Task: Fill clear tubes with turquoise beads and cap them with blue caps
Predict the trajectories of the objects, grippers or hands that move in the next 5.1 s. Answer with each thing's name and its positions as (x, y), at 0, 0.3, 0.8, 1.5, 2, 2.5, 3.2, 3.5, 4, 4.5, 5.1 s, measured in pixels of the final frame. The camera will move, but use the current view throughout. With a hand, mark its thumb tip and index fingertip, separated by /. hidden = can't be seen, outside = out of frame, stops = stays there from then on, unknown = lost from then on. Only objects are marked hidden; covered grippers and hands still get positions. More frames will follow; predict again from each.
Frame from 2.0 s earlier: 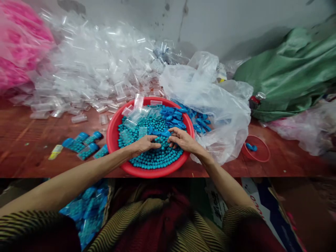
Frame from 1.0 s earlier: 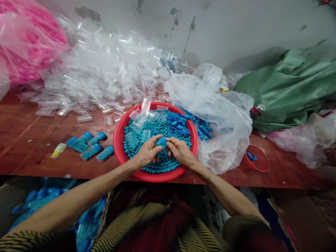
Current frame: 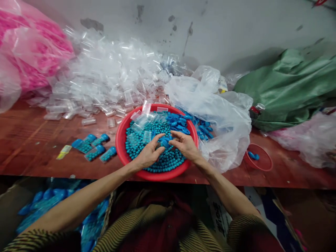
clear tube for beads: (162, 146) (161, 146) (160, 147) (125, 145) (97, 143) stops
blue cap: (164, 142) (162, 141) (161, 143) (129, 142) (105, 142) stops
clear tube for beads: (147, 137) (147, 137) (147, 137) (147, 137) (150, 139) (158, 152) (164, 144) (163, 139) (163, 141) (161, 143) (160, 140)
blue cap: hidden hidden hidden hidden hidden hidden (175, 128) (170, 132) (166, 135) stops
left hand: (165, 148)/(165, 135) (165, 147)/(165, 135) (165, 145)/(165, 141) (121, 134)/(127, 128) (148, 143)/(154, 144) (157, 153)/(158, 154) (168, 146)/(168, 147) (167, 140)/(166, 139) (169, 143)/(165, 141) (168, 140)/(166, 132) (167, 137)/(164, 132)
right hand: (169, 141)/(167, 132) (156, 160)/(161, 136) (155, 159)/(159, 139) (151, 138)/(154, 133) (159, 145)/(160, 143) (161, 140)/(160, 142) (174, 131)/(171, 126) (172, 133)/(167, 133) (168, 134)/(164, 136) (168, 137)/(162, 137) (169, 140)/(163, 133)

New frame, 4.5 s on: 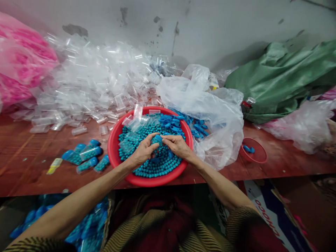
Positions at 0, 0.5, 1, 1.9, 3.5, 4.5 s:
clear tube for beads: (156, 146) (156, 144) (154, 149) (152, 152) hidden (87, 159)
blue cap: (157, 140) (158, 139) (157, 144) (153, 145) hidden (97, 159)
clear tube for beads: hidden hidden hidden hidden (136, 142) (152, 147)
left hand: (162, 143)/(160, 134) (161, 140)/(158, 135) (160, 148)/(158, 135) (158, 143)/(155, 136) (136, 150)/(137, 153) (158, 148)/(156, 147)
right hand: (162, 140)/(156, 141) (163, 143)/(157, 137) (156, 157)/(154, 136) (145, 166)/(145, 136) (153, 155)/(154, 155) (167, 143)/(164, 135)

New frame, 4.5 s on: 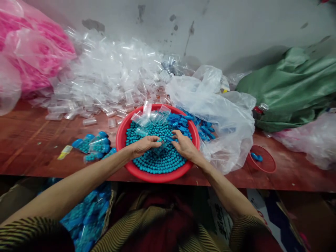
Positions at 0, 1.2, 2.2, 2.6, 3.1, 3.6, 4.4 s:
clear tube for beads: (159, 143) (160, 148) (160, 146) (159, 148) (111, 138) (112, 139) (114, 140)
blue cap: (175, 137) (163, 143) (162, 141) (160, 143) (117, 135) (113, 136) (113, 136)
clear tube for beads: (142, 132) (142, 132) (142, 132) (142, 132) (142, 132) (143, 132) (165, 146)
left hand: (165, 145)/(163, 144) (166, 146)/(165, 139) (165, 146)/(164, 135) (166, 145)/(165, 141) (118, 139)/(119, 131) (141, 136)/(147, 135) (165, 150)/(164, 147)
right hand: (173, 142)/(170, 133) (168, 146)/(161, 147) (156, 157)/(160, 134) (153, 159)/(158, 137) (165, 147)/(164, 137) (178, 144)/(181, 143) (176, 140)/(174, 141)

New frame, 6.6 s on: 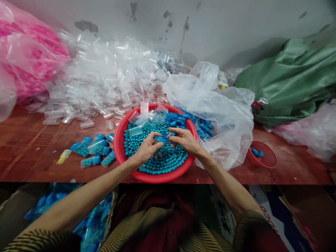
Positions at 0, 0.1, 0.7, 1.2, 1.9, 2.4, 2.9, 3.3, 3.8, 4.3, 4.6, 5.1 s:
clear tube for beads: (159, 145) (160, 145) (158, 147) (160, 148) (145, 151) (124, 145) (104, 139) stops
blue cap: (161, 140) (162, 140) (158, 142) (161, 143) (147, 146) (122, 142) (97, 137) stops
clear tube for beads: (135, 131) (135, 131) (135, 131) (135, 131) (135, 131) (135, 131) (147, 139) (156, 143) (157, 140) (156, 139) (156, 143) (156, 144)
blue cap: hidden hidden hidden hidden hidden hidden hidden hidden (168, 142) (171, 134) (162, 138) (170, 140)
left hand: (165, 143)/(161, 137) (165, 144)/(163, 136) (165, 144)/(164, 141) (167, 145)/(165, 137) (147, 148)/(147, 141) (125, 133)/(123, 127) (146, 143)/(147, 140) (157, 148)/(156, 146) (163, 145)/(162, 140) (163, 141)/(159, 139) (163, 141)/(160, 139) (163, 144)/(160, 140)
right hand: (169, 139)/(165, 128) (167, 139)/(165, 126) (153, 157)/(159, 135) (155, 162)/(160, 131) (150, 161)/(150, 136) (164, 141)/(166, 139) (173, 139)/(170, 139) (178, 137)/(168, 134) (172, 144)/(173, 143) (168, 138)/(166, 133) (165, 142)/(160, 137) (173, 141)/(169, 141)

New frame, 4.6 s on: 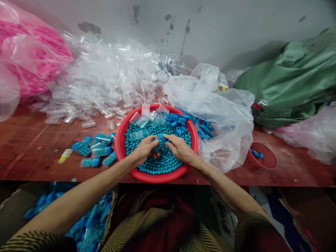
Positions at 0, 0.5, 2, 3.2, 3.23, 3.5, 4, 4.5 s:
blue cap: (163, 138) (171, 141) (166, 139) (157, 141) (158, 141) (163, 142) (160, 142) (157, 143)
right hand: (166, 143)/(160, 137) (174, 142)/(170, 141) (168, 142)/(166, 142) (164, 145)/(160, 144) (164, 145)/(160, 143) (169, 138)/(167, 131) (153, 160)/(159, 134) (155, 160)/(154, 137)

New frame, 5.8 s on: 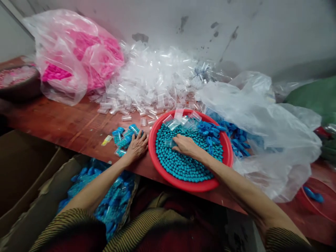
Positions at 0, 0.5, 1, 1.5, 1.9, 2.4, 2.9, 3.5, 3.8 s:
clear tube for beads: (169, 142) (171, 140) (181, 140) (189, 152) (195, 148) (190, 152) (197, 144) (193, 150) (190, 152)
blue cap: hidden hidden hidden hidden hidden (210, 135) (203, 141) (198, 153) (191, 148)
capped tube of beads: (121, 152) (114, 151) (116, 153) stops
capped tube of beads: (124, 142) (117, 143) stops
left hand: (148, 144)/(152, 137) (148, 131)/(146, 121) (168, 129)/(172, 117) (175, 151)/(181, 144) (183, 141)/(183, 126) (186, 154)/(185, 153) (197, 147)/(193, 146) (193, 151)/(187, 150) (192, 151)/(186, 150)
right hand: (173, 149)/(175, 143) (174, 147)/(174, 139) (182, 148)/(182, 136) (190, 150)/(189, 147) (195, 150)/(189, 142) (206, 142)/(207, 139) (204, 143)/(198, 138) (201, 153)/(195, 147) (198, 151)/(193, 147)

